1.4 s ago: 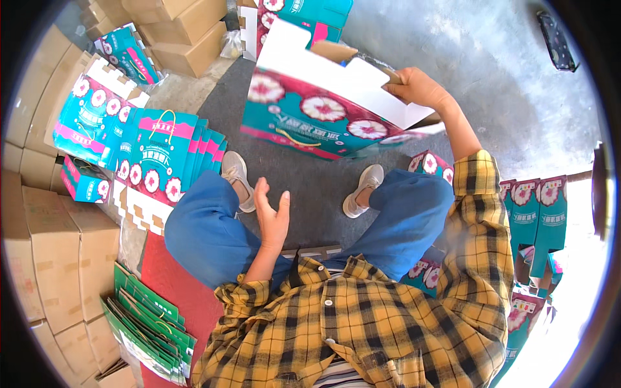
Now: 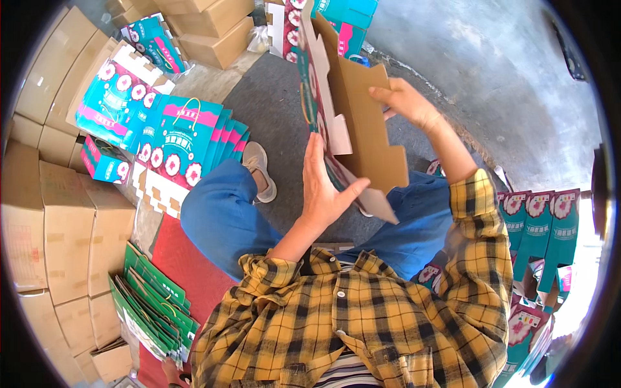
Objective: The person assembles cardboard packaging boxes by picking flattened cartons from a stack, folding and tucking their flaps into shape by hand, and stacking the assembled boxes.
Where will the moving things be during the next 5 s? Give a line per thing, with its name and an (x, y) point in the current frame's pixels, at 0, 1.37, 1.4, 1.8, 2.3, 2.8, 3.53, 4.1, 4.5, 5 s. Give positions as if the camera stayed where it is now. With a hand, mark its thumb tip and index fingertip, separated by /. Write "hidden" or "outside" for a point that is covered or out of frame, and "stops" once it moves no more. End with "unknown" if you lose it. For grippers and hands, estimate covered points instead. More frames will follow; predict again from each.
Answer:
teal and pink gift carton: (347, 131) (366, 150) (364, 149) (363, 149) (362, 152) (359, 158) (324, 147) stops
left hand: (364, 177)/(320, 133) (334, 202)/(353, 173) (335, 203)/(353, 174) (348, 212)/(358, 180) (351, 213)/(348, 195) (383, 214)/(379, 185) (299, 186)/(294, 174) (316, 190)/(308, 165) (318, 190)/(309, 167) (270, 166)/(255, 154)
right hand: (369, 89)/(364, 92) (395, 98)/(396, 95) (393, 97)/(394, 90) (384, 86)/(389, 63) (383, 99)/(375, 98) (390, 109)/(380, 112) (379, 115)/(379, 125) (357, 163)/(345, 132) (359, 167)/(350, 142) (372, 106)/(374, 109)

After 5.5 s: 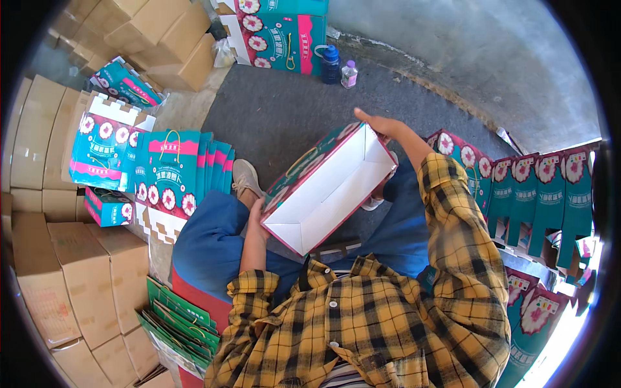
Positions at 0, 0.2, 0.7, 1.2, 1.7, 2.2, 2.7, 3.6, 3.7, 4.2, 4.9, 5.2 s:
teal and pink gift carton: (326, 186) (328, 172) (306, 142) (317, 170) (322, 166) (321, 168) (320, 170) (313, 173) (314, 172) (316, 171) (394, 87) (467, 144)
left hand: (258, 193)/(273, 195) (265, 193)/(272, 188) (241, 196)/(253, 187) (271, 186)/(265, 179) (280, 193)/(270, 183) (264, 198)/(261, 189) (259, 188)/(269, 185) (284, 200)/(274, 187) (284, 200)/(274, 187) (272, 187)/(273, 188) (346, 134)/(336, 119) (422, 155)/(419, 131)
right hand: (355, 103)/(359, 130) (358, 101)/(358, 122) (370, 99)/(361, 107) (356, 126)/(360, 126) (353, 104)/(359, 120) (357, 143)/(357, 117) (355, 150)/(338, 123) (351, 160)/(356, 151) (357, 167)/(359, 152) (354, 150)/(361, 121) (456, 90)/(463, 76) (507, 185)/(505, 185)

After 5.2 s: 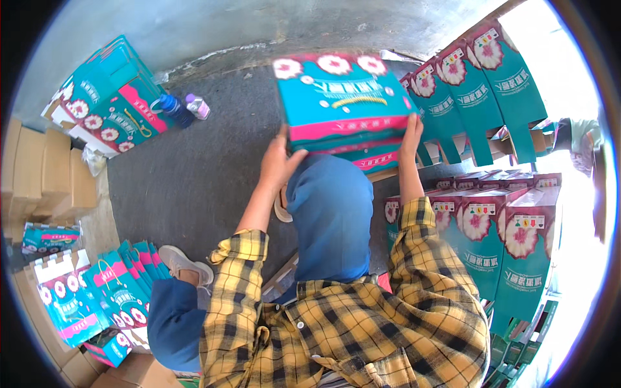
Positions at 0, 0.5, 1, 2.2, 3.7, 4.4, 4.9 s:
teal and pink gift carton: (344, 102) (372, 123) (376, 120) (329, 125) stops
teal and pink gift carton: (118, 296) (118, 296) (118, 296) (118, 296) (132, 299) (139, 301) (115, 307)
left hand: (302, 146)/(287, 123) (331, 150)/(332, 156) (245, 234)/(241, 223) (158, 314)/(154, 308) (159, 309)/(162, 304) (168, 307)/(167, 300) (125, 306)/(127, 301)
right hand: (413, 111)/(412, 110) (402, 135)/(419, 128) (342, 143)/(349, 115) (256, 196)/(243, 178) (270, 210)/(256, 193) (286, 210)/(271, 192) (276, 205)/(261, 188)

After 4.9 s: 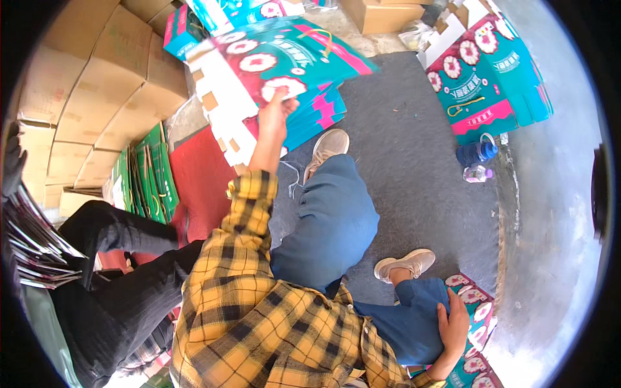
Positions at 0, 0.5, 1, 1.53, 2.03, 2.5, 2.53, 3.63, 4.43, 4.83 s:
teal and pink gift carton: (277, 66) (460, 213) (440, 260) (461, 245) (452, 237) (441, 260) (441, 260) (420, 247) (426, 248) (437, 241)
bundle of flattened teal cartons: (34, 238) (34, 238) (34, 238) (34, 238) (34, 238) (34, 238) (34, 238) (252, 77) (246, 76) (246, 74)
left hand: (286, 86)/(290, 89) (424, 219)/(424, 209) (388, 279)/(411, 265) (425, 245)/(429, 228) (400, 297)/(429, 248) outside outside (301, 124)/(270, 90) (291, 127)/(265, 91) (289, 128)/(265, 91)
right hand: (443, 305)/(452, 290) (441, 285)/(452, 273) (473, 262)/(465, 252) (464, 249)/(465, 234) (479, 240)/(478, 229) (463, 249)/(459, 240) (463, 249)/(459, 241) (465, 241)/(460, 232) (458, 246)/(457, 234) (467, 253)/(468, 244)

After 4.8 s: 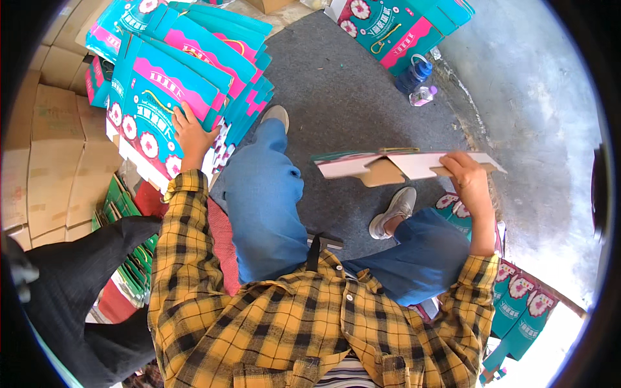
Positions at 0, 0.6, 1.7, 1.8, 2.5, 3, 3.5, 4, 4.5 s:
teal and pink gift carton: (403, 165) (396, 197) (359, 185) stops
bundle of flattened teal cartons: (175, 97) (181, 102) (200, 108) (200, 108) (201, 94) (222, 74) (220, 74) (225, 70) (224, 68)
left hand: (218, 125)/(183, 99) (228, 122)/(189, 96) (151, 179)/(164, 177) (152, 179)/(165, 175) (156, 155)/(165, 156) (179, 117)/(171, 125) stops
right hand: (451, 170)/(446, 160) (456, 227)/(453, 213) (235, 93)/(217, 71) (236, 94)/(218, 72) (256, 62)/(247, 37) (289, 37)/(289, 13) (284, 31)/(287, 5) (290, 33)/(297, 7) (287, 31)/(293, 2)

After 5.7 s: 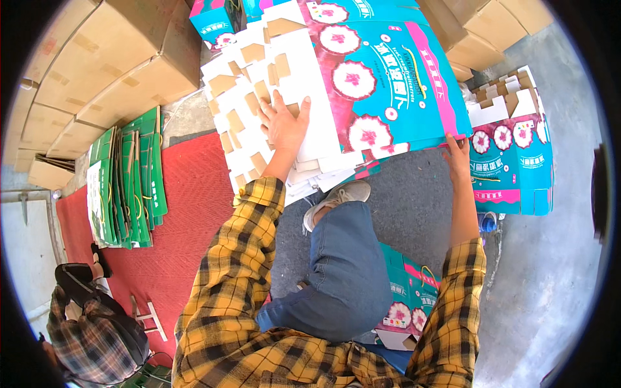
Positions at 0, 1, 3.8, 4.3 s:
teal and pink gift carton: (408, 294) (408, 294) (408, 294) (448, 323)
bundle of flattened teal cartons: (349, 87) (371, 89) (483, 196) (483, 196)
left hand: (310, 98)/(272, 90) (285, 100)/(253, 103) (436, 387)/(480, 357) (414, 326)/(409, 318)
right hand: (448, 130)/(459, 126) (452, 139)/(464, 139) unknown

